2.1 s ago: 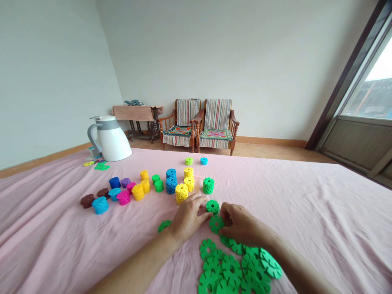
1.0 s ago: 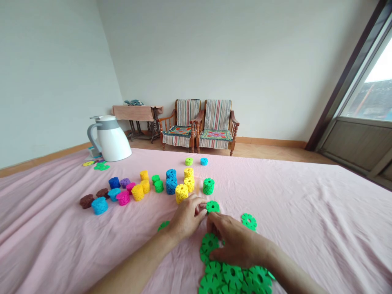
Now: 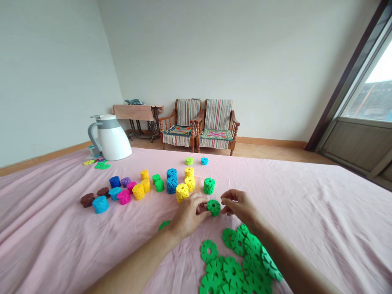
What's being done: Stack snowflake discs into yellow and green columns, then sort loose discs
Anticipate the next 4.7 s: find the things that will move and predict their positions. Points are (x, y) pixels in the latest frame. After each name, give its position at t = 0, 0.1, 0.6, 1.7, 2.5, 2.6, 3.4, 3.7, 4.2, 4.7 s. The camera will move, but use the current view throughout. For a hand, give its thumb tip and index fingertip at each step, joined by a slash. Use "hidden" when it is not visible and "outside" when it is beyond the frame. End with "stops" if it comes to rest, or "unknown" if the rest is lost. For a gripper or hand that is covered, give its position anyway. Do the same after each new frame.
green snowflake disc: (228, 237) (228, 237) (230, 237) (214, 205) (214, 205) (214, 205) (214, 205) hidden hidden hidden
green snowflake disc: (239, 243) (239, 243) (239, 243) (239, 243) (229, 201) (226, 200) (222, 194) (213, 203) stops
right hand: (223, 200)/(223, 201) (226, 205)/(226, 207) (234, 241)/(229, 229) (235, 224)/(233, 221) (231, 198)/(230, 199) (230, 199)/(228, 200) (226, 193)/(227, 194) (217, 198)/(220, 200) (219, 200)/(220, 202) (247, 213)/(245, 211)

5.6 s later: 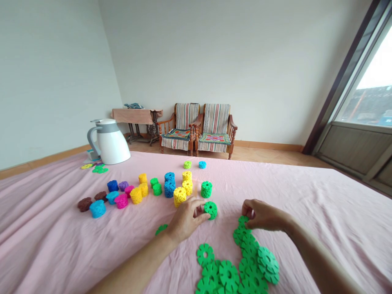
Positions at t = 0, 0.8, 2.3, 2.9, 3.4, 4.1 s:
green snowflake disc: (244, 222) (211, 206) hidden hidden hidden hidden
green snowflake disc: (242, 233) (242, 233) (212, 206) (210, 207) (210, 207) hidden
green snowflake disc: (238, 237) (238, 237) (238, 237) (238, 237) (238, 236) (211, 206)
right hand: (251, 225)/(244, 218) (215, 204)/(218, 208) (216, 201)/(220, 205) (227, 208)/(228, 211) (245, 242)/(238, 230) (216, 203)/(219, 206)

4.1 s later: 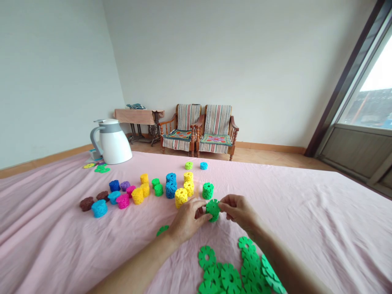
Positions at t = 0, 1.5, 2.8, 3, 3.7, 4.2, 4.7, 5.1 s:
green snowflake disc: (246, 245) (237, 228) (221, 196) (216, 201) (211, 205) (211, 205) hidden hidden
green snowflake disc: (207, 257) (207, 257) (207, 257) (207, 257) (207, 257) (208, 259) (212, 207) (212, 206)
left hand: (213, 216)/(213, 205) (213, 216)/(213, 202) (214, 218)/(212, 204) (213, 218)/(212, 208) (213, 217)/(209, 214) (211, 218)/(210, 211) stops
right hand: (218, 205)/(220, 207) (242, 222)/(243, 225) (226, 196)/(226, 201) (220, 200)/(221, 205) (216, 231)/(215, 233) (215, 265)/(212, 252) (217, 201)/(220, 205) (221, 201)/(223, 203)

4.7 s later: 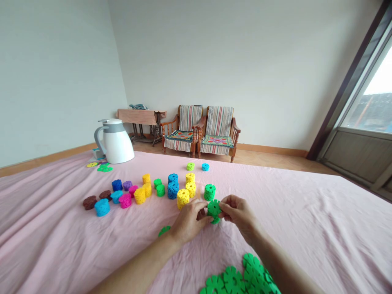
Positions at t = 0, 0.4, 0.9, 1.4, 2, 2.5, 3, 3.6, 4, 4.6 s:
green snowflake disc: (164, 231) (164, 231) (164, 231) (164, 231) (164, 231) (164, 231) (164, 231) (164, 231) (167, 235) (168, 239)
green snowflake disc: hidden hidden hidden hidden hidden hidden (206, 238) (211, 231) stops
bunch of green snowflake discs: (224, 283) (224, 283) (224, 283) (239, 278) (238, 257) (217, 254) (207, 257) (209, 262) stops
left hand: (214, 218)/(214, 210) (215, 218)/(214, 212) (216, 222)/(211, 214) outside (254, 285)/(263, 266) (226, 249)/(235, 251) (211, 241)/(220, 242) (166, 237)/(175, 223) (163, 243)/(170, 232) (161, 246)/(171, 233)
right hand: (219, 203)/(223, 207) (223, 203)/(225, 205) (243, 196)/(243, 198) (252, 194)/(250, 197) (249, 196)/(248, 198) (247, 197)/(247, 199) stops

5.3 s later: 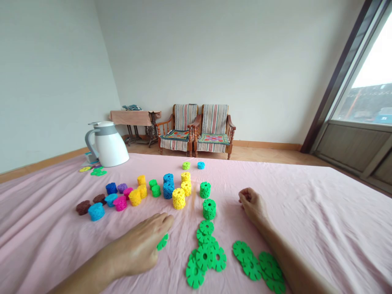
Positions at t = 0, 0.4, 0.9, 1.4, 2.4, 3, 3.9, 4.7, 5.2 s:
green snowflake disc: (162, 242) (167, 231) (176, 227) (173, 227) (167, 228) stops
green snowflake disc: (241, 250) (241, 250) (241, 250) (241, 250) (211, 200) (209, 203) (207, 202) hidden hidden
green snowflake disc: (206, 227) (206, 227) (206, 227) (206, 227) (206, 227) (206, 227) (204, 229) (208, 199) (208, 201)
left hand: (149, 250)/(173, 233) (157, 241)/(175, 232) (172, 230)/(187, 222) (179, 229)/(186, 233) (209, 212)/(206, 190) (209, 209)/(204, 189) (198, 203)/(202, 191) (203, 208)/(205, 190) (203, 208)/(204, 190)
right hand: (240, 195)/(239, 196) (240, 194)/(239, 196) (240, 195)/(239, 197) (238, 221)/(238, 220) (215, 193)/(217, 195) (214, 196)/(216, 196) (219, 234)/(211, 236) (213, 197)/(215, 198) (216, 196)/(216, 198)

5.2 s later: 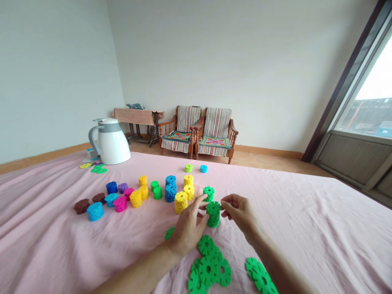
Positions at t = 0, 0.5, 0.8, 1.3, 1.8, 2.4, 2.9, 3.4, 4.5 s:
green snowflake disc: hidden (254, 267) (254, 267) (254, 267) (232, 254) (228, 242) (227, 239) (218, 240) (192, 228)
green snowflake disc: (206, 244) (206, 244) (206, 244) (206, 244) (206, 244) (206, 244) (205, 246) (206, 234) hidden
green snowflake disc: hidden (266, 283) (266, 283) (274, 278) (247, 270) stops
green snowflake disc: hidden hidden hidden (261, 282) (233, 288) stops
left hand: (207, 215)/(209, 196) (208, 214)/(211, 198) (209, 213)/(210, 196) (201, 204)/(201, 191) (202, 210)/(205, 201) (205, 233)/(211, 235) (199, 257)/(212, 248) (211, 240)/(212, 234) (191, 232)/(196, 219)
right hand: (221, 202)/(221, 205) (233, 199)/(231, 201) (252, 249)/(246, 243) outside/(271, 268) (238, 255)/(230, 247) (229, 235)/(226, 235) (231, 232)/(228, 233) (224, 236)/(220, 232) (238, 210)/(238, 215)

